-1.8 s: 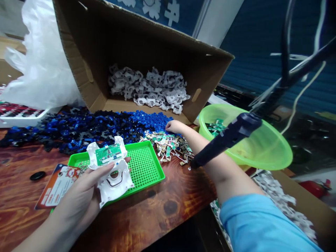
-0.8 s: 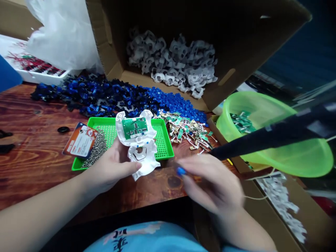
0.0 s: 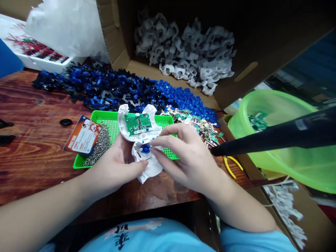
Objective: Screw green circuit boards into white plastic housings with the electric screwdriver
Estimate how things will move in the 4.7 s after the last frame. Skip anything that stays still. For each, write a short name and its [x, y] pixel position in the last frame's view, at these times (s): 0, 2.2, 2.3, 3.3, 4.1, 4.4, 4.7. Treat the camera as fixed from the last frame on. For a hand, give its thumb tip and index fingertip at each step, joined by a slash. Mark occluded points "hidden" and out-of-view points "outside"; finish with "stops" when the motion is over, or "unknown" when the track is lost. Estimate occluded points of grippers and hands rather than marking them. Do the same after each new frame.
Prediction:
white plastic housing with circuit board: [142, 139] [152, 146] [150, 145] [149, 148] stops
small green circuit board with wire: hidden [202, 149] [201, 149] hidden [153, 133] stops
left hand: [156, 163]/[146, 118] [149, 150]/[139, 127] [149, 148]/[134, 126] [156, 169]/[188, 162] [141, 135]/[155, 126] [141, 136]/[150, 132] [142, 136]/[149, 135]
right hand: [155, 151]/[151, 144] [203, 152]/[200, 149] [200, 150]/[197, 148] unknown

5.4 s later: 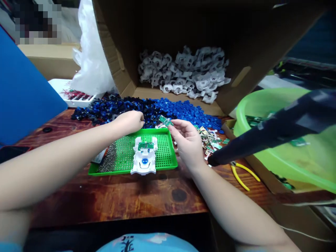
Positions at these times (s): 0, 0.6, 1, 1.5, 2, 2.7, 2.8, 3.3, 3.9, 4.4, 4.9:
small green circuit board with wire: [165, 121] [167, 120] [167, 120] [155, 132] [146, 140] [145, 142] [144, 143] [142, 141] stops
dark plastic bracket: hidden hidden hidden [150, 143] [142, 145] [142, 147] stops
left hand: [145, 122]/[143, 122] [143, 122]/[138, 123] [143, 118]/[140, 114] [156, 146]/[147, 142] [146, 146]/[140, 142] [147, 146]/[144, 143] [147, 146]/[144, 143] [143, 144]/[140, 141] [141, 142]/[139, 140] [142, 144]/[137, 142] [143, 144]/[139, 143]
right hand: [169, 127]/[171, 122] [171, 125]/[171, 121] [170, 126]/[171, 122] [159, 138]/[160, 131] [152, 148]/[150, 141] [152, 151]/[147, 144] [152, 151]/[146, 145] [150, 150]/[144, 143] [149, 150]/[143, 141] stops

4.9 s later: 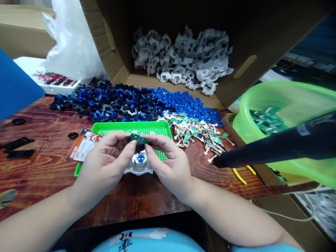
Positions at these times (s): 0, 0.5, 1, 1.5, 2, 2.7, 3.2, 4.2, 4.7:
small green circuit board with wire: [139, 139] [134, 137] [135, 137] [136, 137] [136, 136] [136, 137] [137, 138] [146, 131] [148, 132]
dark plastic bracket: [139, 146] [136, 146] [136, 146] [136, 147] [136, 145] [136, 145] [136, 146] [146, 137] [148, 137]
left hand: [141, 142]/[136, 139] [138, 141]/[132, 138] [137, 140]/[132, 137] [137, 140]/[133, 138] [140, 140]/[132, 142] [137, 138]/[135, 139] [138, 138]/[134, 141] [134, 179]/[120, 191] [131, 162]/[141, 173]
right hand: [146, 149]/[142, 137] [145, 149]/[140, 135] [145, 147]/[140, 134] [144, 150]/[140, 138] [136, 153]/[141, 136] [133, 156]/[138, 136] [134, 155]/[141, 137] [148, 143]/[150, 129] [148, 142]/[151, 129]

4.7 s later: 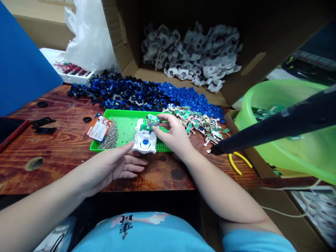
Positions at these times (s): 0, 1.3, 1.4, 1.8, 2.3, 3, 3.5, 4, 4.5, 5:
white plastic housing with circuit board: [145, 137] [154, 121] [154, 121] [150, 123] [150, 123] [149, 124] [150, 124] [151, 125] [150, 128] [145, 122]
small round blue plastic insert: [145, 141] [154, 127] [154, 127] [148, 129] hidden hidden hidden hidden hidden hidden
small green circuit board with wire: [153, 119] [154, 120] [154, 120] [161, 115] [149, 129] [147, 131] [145, 133] [150, 135] [151, 139] [146, 130]
dark plastic bracket: [153, 124] [155, 128] [154, 128] [159, 122] [149, 135] [148, 135] hidden hidden hidden [146, 134]
left hand: [138, 141]/[145, 154] [152, 135]/[154, 125] [152, 133]/[153, 128] [151, 137]/[154, 120] [153, 138]/[152, 118] [153, 132]/[147, 110] [152, 135]/[152, 116] [152, 145]/[154, 138] [143, 145]/[151, 148] [150, 130]/[151, 119]
right hand: [153, 128]/[156, 117] [158, 136]/[158, 122] [159, 135]/[159, 121] [161, 129]/[163, 113] [155, 142]/[152, 128] [156, 138]/[154, 129] [147, 133]/[148, 124] [144, 137]/[147, 126] [142, 141]/[143, 130] [151, 136]/[147, 124]

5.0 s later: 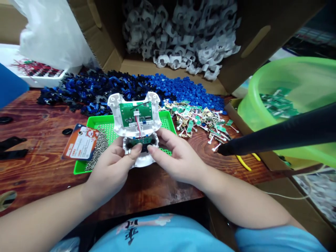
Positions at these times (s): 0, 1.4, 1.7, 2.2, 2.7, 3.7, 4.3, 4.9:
white plastic housing with circuit board: [138, 130] [79, 109] [79, 126] [84, 132] [87, 133] [104, 145] [106, 147] [102, 144]
small green circuit board with wire: [141, 141] [88, 116] [86, 131] [89, 137] [93, 138] [105, 153] [107, 156] [101, 155]
dark plastic bracket: [142, 146] [97, 123] [94, 134] [96, 139] [100, 139] [111, 156] [111, 158] [108, 158]
dark blue electric screwdriver: hidden hidden [313, 112] [170, 45] [157, 53] [218, 38] [196, 52] [204, 58]
left hand: [146, 142]/[145, 125] [109, 116]/[103, 112] [104, 128]/[102, 121] [105, 135]/[101, 122] [108, 137]/[105, 117] [117, 151]/[122, 133] [118, 155]/[122, 140] [116, 153]/[120, 139]

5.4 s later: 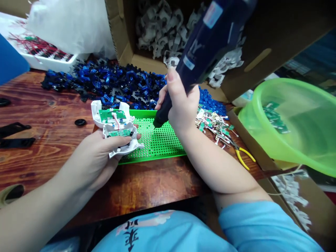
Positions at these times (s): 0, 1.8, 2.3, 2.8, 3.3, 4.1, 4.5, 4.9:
white plastic housing with circuit board: [117, 127] [127, 131] [126, 132] [126, 131] [92, 110] [94, 117] [101, 119] [117, 128]
small green circuit board with wire: [120, 133] [129, 140] [127, 141] [127, 141] [100, 119] [102, 124] [108, 127] [121, 135]
dark plastic bracket: [127, 136] [135, 143] [133, 144] [134, 143] [110, 121] [111, 125] [116, 129] [127, 138]
dark blue electric screwdriver: [195, 56] hidden hidden hidden [204, 74] [193, 71] [189, 72] [222, 85]
left hand: [141, 133]/[136, 112] [148, 144]/[151, 117] [147, 148]/[149, 120] [146, 149]/[152, 124] [125, 121]/[121, 100] [130, 129]/[120, 118] [134, 132]/[130, 121] [141, 143]/[143, 127]

